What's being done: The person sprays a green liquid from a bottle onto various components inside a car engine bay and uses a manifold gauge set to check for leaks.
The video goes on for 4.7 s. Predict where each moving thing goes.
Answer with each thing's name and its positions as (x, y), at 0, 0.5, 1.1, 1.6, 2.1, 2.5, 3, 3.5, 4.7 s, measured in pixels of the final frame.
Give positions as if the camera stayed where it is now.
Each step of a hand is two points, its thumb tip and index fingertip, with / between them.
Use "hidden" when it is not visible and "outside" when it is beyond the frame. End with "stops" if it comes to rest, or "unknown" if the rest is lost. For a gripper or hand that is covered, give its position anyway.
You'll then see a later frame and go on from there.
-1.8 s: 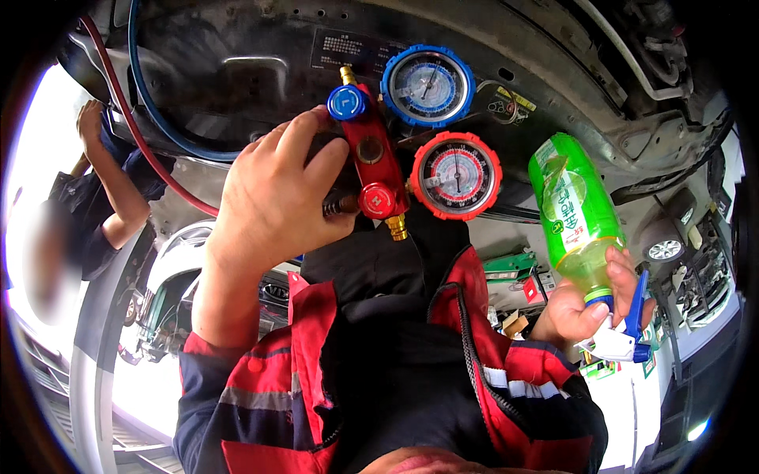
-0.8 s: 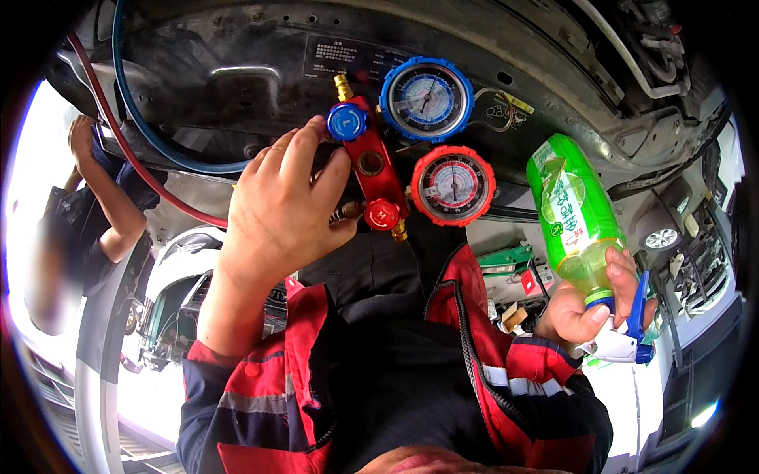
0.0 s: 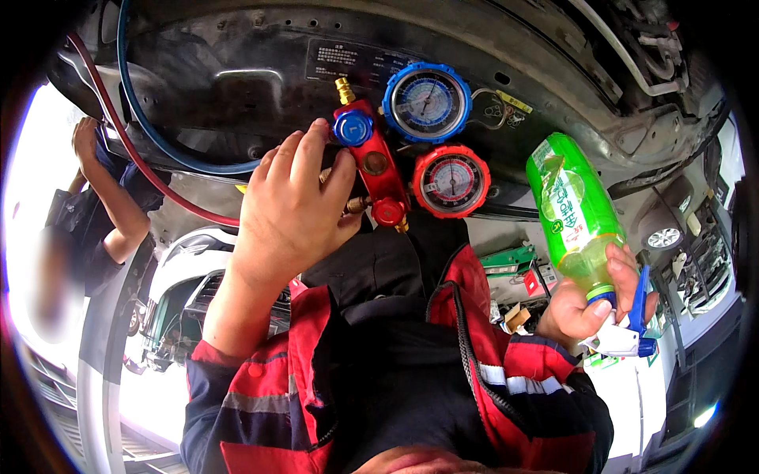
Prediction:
green spray bottle with white and blue trigger: (584, 232) (584, 230) (589, 228) (590, 232) (588, 233) (590, 235) (591, 235) (589, 218) (606, 224)
red and blue manifold gauge set: (401, 154) (403, 150) (404, 149) (404, 146) (403, 145) (403, 144) (405, 144) (417, 145) (411, 143)
left hand: (342, 208)/(346, 149) (341, 206)/(346, 150) (343, 203)/(346, 151) (343, 199)/(345, 151) (343, 196)/(343, 153) (341, 196)/(343, 153) (343, 195)/(345, 151) (364, 196)/(368, 148) outside
right hand: (607, 314)/(633, 279) (607, 301)/(659, 283) (611, 305)/(664, 289) (611, 308)/(666, 294) (610, 311)/(664, 295) (611, 309)/(658, 287) (614, 306)/(632, 262) (616, 290)/(622, 242) (569, 279)/(607, 259)

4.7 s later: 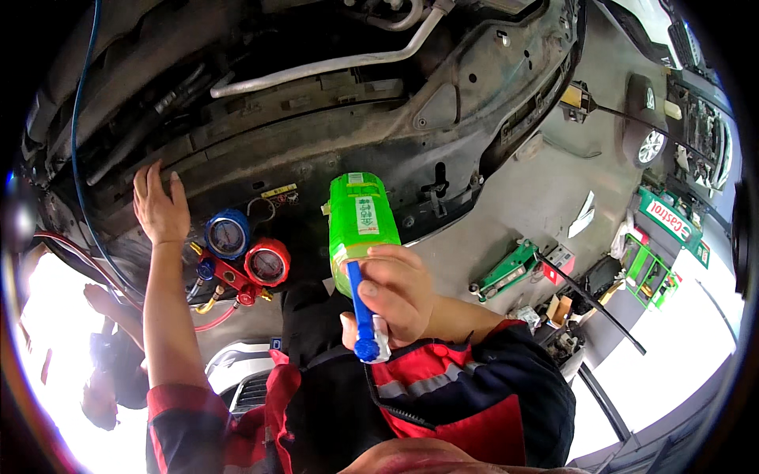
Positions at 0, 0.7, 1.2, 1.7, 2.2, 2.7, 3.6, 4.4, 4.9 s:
green spray bottle with white and blue trigger: (364, 249) (471, 169) (450, 138) (441, 136) (436, 142) (439, 141) (438, 138) (493, 222) (570, 169)
left hand: (171, 175)/(156, 161) (172, 184)/(158, 166) (171, 188)/(157, 167) (169, 189)/(155, 169) (170, 189)/(157, 168) (168, 189)/(157, 169) (170, 188)/(157, 168) (373, 316)/(362, 310) (427, 251)/(415, 238)
right hand: (352, 313)/(350, 288) (490, 126)/(482, 89) (447, 72)/(443, 62) (430, 71)/(426, 64) (437, 77)/(436, 61) (430, 84)/(435, 76) (434, 78)/(421, 54) (492, 191)/(501, 160) (565, 137)/(552, 110)

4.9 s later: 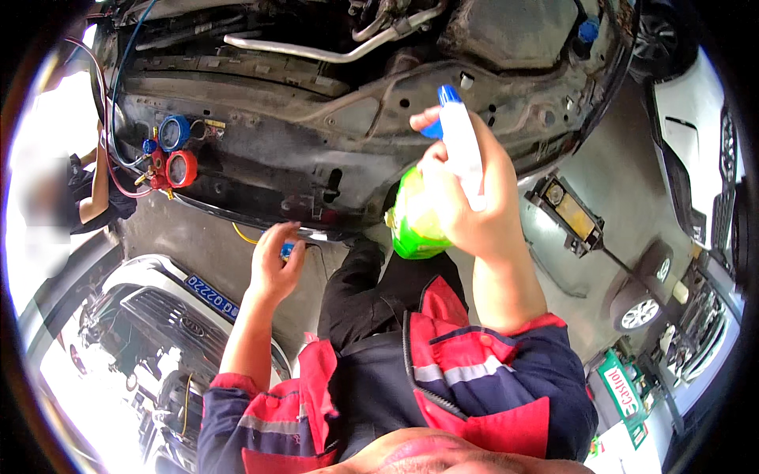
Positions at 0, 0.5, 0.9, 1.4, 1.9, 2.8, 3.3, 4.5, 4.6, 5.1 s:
green spray bottle with white and blue trigger: (427, 204) (486, 163) (479, 140) (467, 123) (491, 88) (452, 118) (427, 135) (449, 184) (448, 185) (415, 184)
left hand: (300, 245)/(296, 227) (487, 242)/(472, 168) (485, 215)/(462, 149) (470, 195)/(454, 136) (505, 147)/(474, 113) (442, 179)/(417, 133) (406, 199)/(391, 139) (451, 250)/(441, 190) (450, 246)/(442, 189) (429, 212)/(423, 158)
right hand: (434, 163)/(423, 124) (490, 117)/(463, 78) (467, 95)/(451, 70) (455, 68)/(445, 50) (466, 30)/(454, 32) (461, 74)/(448, 67) (444, 97)/(433, 76) (453, 149)/(451, 117) (453, 152)/(451, 118) (415, 207)/(421, 126)

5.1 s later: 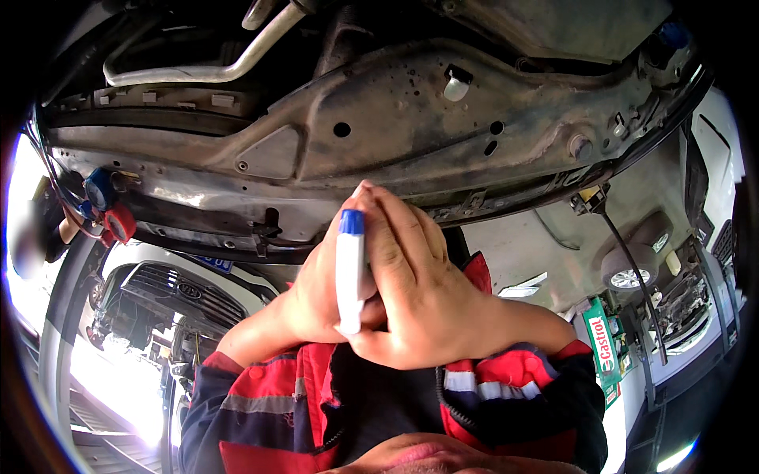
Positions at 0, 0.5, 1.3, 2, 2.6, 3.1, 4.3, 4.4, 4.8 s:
green spray bottle with white and blue trigger: (356, 275) (367, 286) (357, 256) (358, 250) (389, 290) (545, 377) hidden hidden hidden
left hand: (380, 286)/(376, 207) (377, 291)/(382, 244) (349, 244)/(341, 200) (351, 244)/(354, 208) (430, 350)/(354, 189) (363, 292)/(343, 239) unknown
right hand: (352, 318)/(360, 200) (345, 258)/(363, 246) (362, 283)/(366, 195) (366, 265)/(366, 183) (377, 310)/(372, 212) (567, 393)/(640, 369) unknown

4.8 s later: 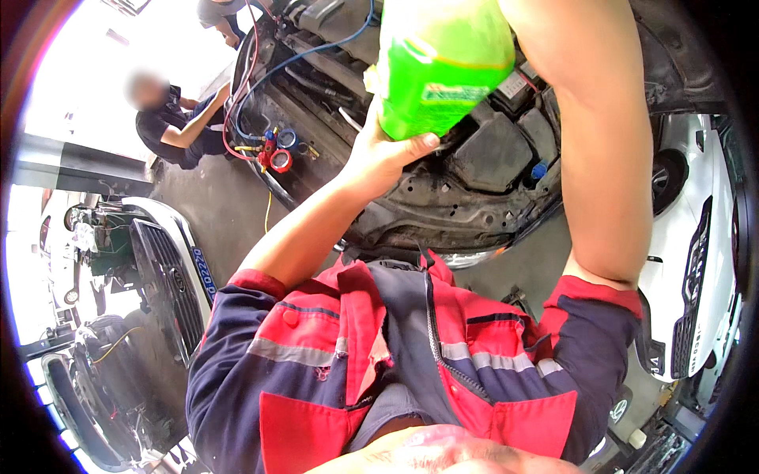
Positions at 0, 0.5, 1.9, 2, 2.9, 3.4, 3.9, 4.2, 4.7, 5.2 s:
green spray bottle with white and blue trigger: (444, 59) (433, 232) (431, 237) (431, 235) (446, 227) (450, 212) (455, 200) (458, 195) (453, 194) (449, 201)
left hand: (439, 139)/(419, 85) (420, 262)/(426, 218) (424, 264)/(430, 228) (425, 262)/(430, 226) (441, 252)/(441, 219) (449, 237)/(443, 208) (456, 224)/(448, 196) (460, 219)/(451, 191) (454, 220)/(449, 188) (452, 229)/(446, 197)
right hand: outside (434, 218)/(433, 191) (435, 221)/(439, 211) (436, 220)/(440, 209) (454, 211)/(455, 201) (458, 192)/(456, 183) (460, 178)/(458, 171) (464, 171)/(463, 164) (460, 173)/(461, 165) (454, 183)/(454, 172)

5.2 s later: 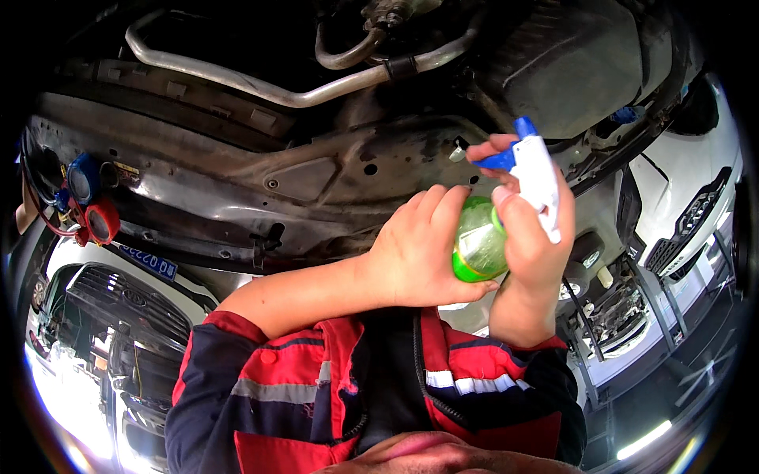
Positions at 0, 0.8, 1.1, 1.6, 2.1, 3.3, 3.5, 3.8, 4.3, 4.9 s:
green spray bottle with white and blue trigger: (483, 235) (406, 270) (390, 269) (421, 263) (417, 265) (375, 258) (346, 252) (327, 245) (301, 238) (289, 225)
left hand: (479, 281)/(464, 190) (420, 308)/(399, 228) (401, 311)/(386, 226) (422, 304)/(414, 222) (416, 303)/(412, 227) (382, 303)/(387, 214) (353, 304)/(362, 208) (332, 297)/(346, 195) (300, 295)/(336, 188) (273, 277)/(332, 169)
right hand: (502, 199)/(495, 140) (405, 248)/(397, 200) (391, 236)/(390, 188) (442, 212)/(446, 173) (441, 233)/(451, 179) (379, 237)/(397, 156) (326, 221)/(355, 139) (307, 201)/(333, 162) (278, 194)/(322, 160) (261, 171)/(307, 143)

